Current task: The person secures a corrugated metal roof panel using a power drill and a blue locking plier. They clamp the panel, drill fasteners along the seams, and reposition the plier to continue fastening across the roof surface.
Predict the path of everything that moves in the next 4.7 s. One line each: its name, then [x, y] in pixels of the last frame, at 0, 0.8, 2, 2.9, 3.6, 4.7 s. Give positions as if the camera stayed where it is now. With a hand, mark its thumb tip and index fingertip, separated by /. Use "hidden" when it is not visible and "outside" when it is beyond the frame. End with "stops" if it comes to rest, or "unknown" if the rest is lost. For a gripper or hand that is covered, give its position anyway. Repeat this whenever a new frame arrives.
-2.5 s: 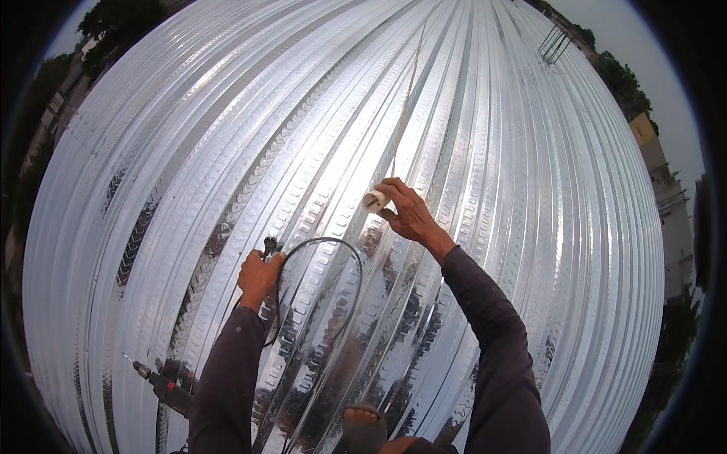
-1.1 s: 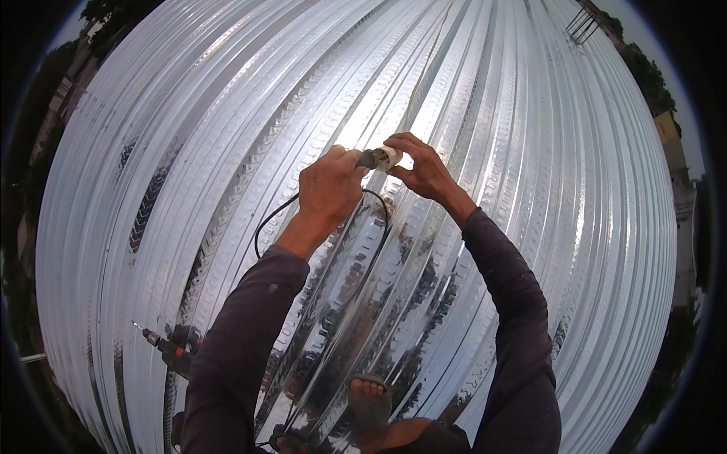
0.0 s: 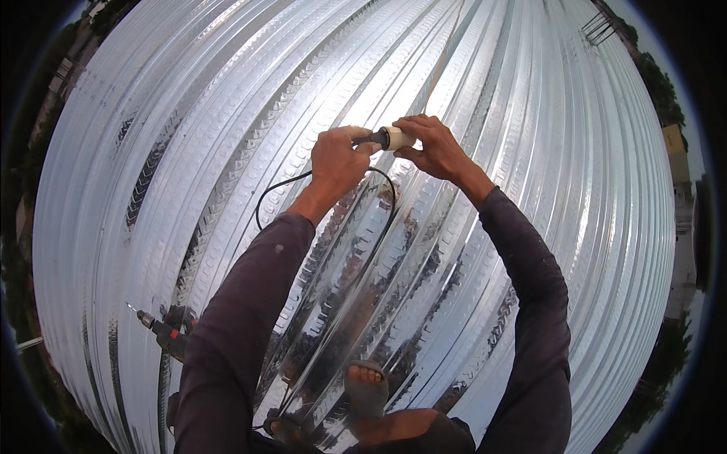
black corded power drill: [173, 339] [173, 339] outside hidden hidden outside
black power plug with cord: [377, 138] [429, 133] hidden hidden hidden hidden
white extension cord socket: [398, 138] [440, 131] hidden hidden hidden hidden
left hand: [374, 146]/[370, 136] [316, 274]/[310, 248] outside/[139, 453] unknown
right hand: [398, 156]/[392, 128] [445, 139]/[440, 120] outside/[133, 430] unknown

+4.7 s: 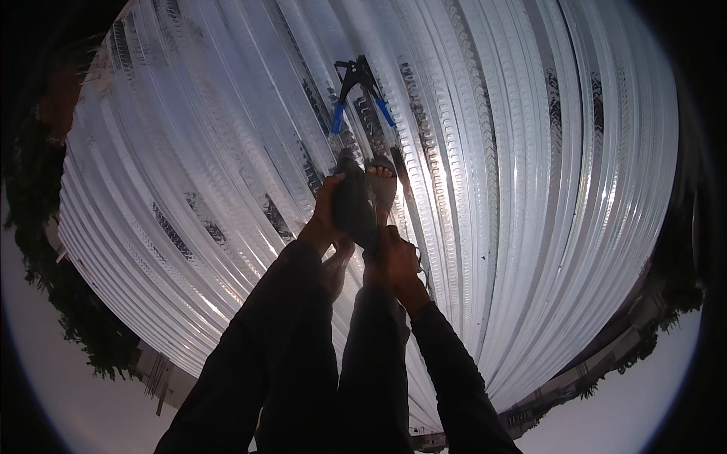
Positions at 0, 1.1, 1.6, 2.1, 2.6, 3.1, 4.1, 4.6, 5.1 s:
black corded power drill: [353, 202] [355, 173] [349, 159] [347, 161] [347, 163] [352, 159] [362, 154] [361, 147] [352, 148]
left hand: [337, 177]/[362, 180] [350, 162]/[361, 162] [360, 165]/[345, 172] [357, 171]/[345, 176] [358, 173]/[346, 178] [367, 172]/[350, 179] [377, 162]/[372, 171] [378, 154]/[373, 168] [360, 155]/[367, 163]
right hand: [366, 254]/[382, 211] [356, 218]/[375, 199] [350, 209]/[371, 200] [351, 218]/[372, 202] [365, 211]/[371, 202] [366, 209]/[378, 203] [409, 188]/[409, 179] [411, 179]/[411, 170] [392, 178]/[394, 171]

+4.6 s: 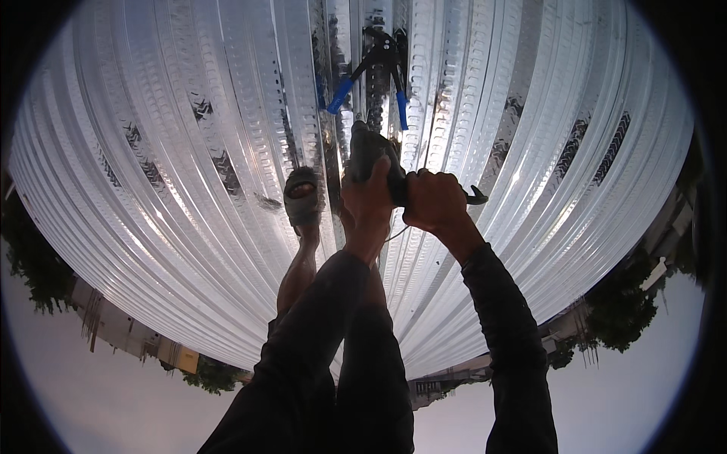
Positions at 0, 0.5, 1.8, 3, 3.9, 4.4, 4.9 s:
black corded power drill: [373, 159] [363, 157] [342, 204] [425, 220] [507, 170] [510, 109] [406, 150]
left hand: [383, 162]/[368, 169] [362, 157]/[364, 162] [350, 227]/[321, 211] [159, 114]/[163, 110] [339, 70]/[334, 63] outside [327, 128]/[333, 130]
right hand: [415, 207]/[416, 196] [395, 201]/[399, 194] [345, 280]/[366, 254] [400, 280]/[421, 261] [482, 208]/[486, 204] [500, 175]/[506, 168] [399, 213]/[423, 188]

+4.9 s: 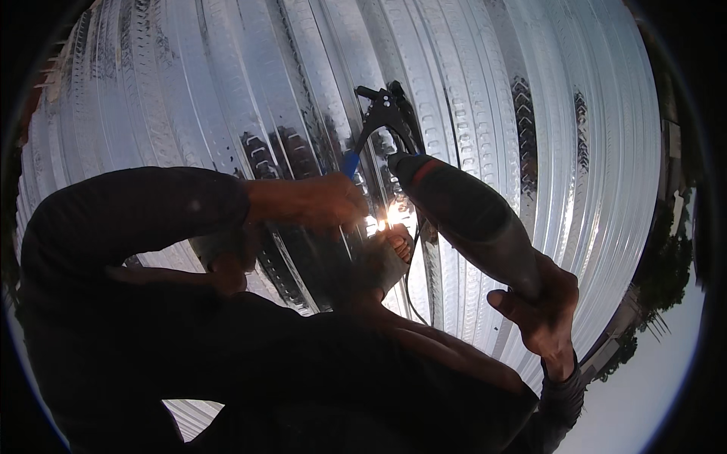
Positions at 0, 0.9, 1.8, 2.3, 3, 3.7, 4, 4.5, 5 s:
black corded power drill: [468, 213] [389, 266] [379, 268] [377, 273] [381, 266] [384, 267] [391, 268] [454, 255] [534, 201]
left hand: [354, 219]/[359, 221] [400, 241]/[393, 268] [382, 240]/[383, 266] [385, 236]/[381, 264] [385, 236]/[382, 263] [392, 237]/[386, 263] [403, 239]/[397, 264] [469, 231]/[462, 235] [373, 203]/[365, 193]
right hand: [486, 297]/[504, 254] [421, 355]/[431, 300] [408, 307]/[402, 320] [413, 299]/[400, 300] [394, 344]/[406, 278] [407, 326]/[410, 270] [411, 336]/[421, 274] [468, 328]/[492, 279] [516, 259]/[564, 230]

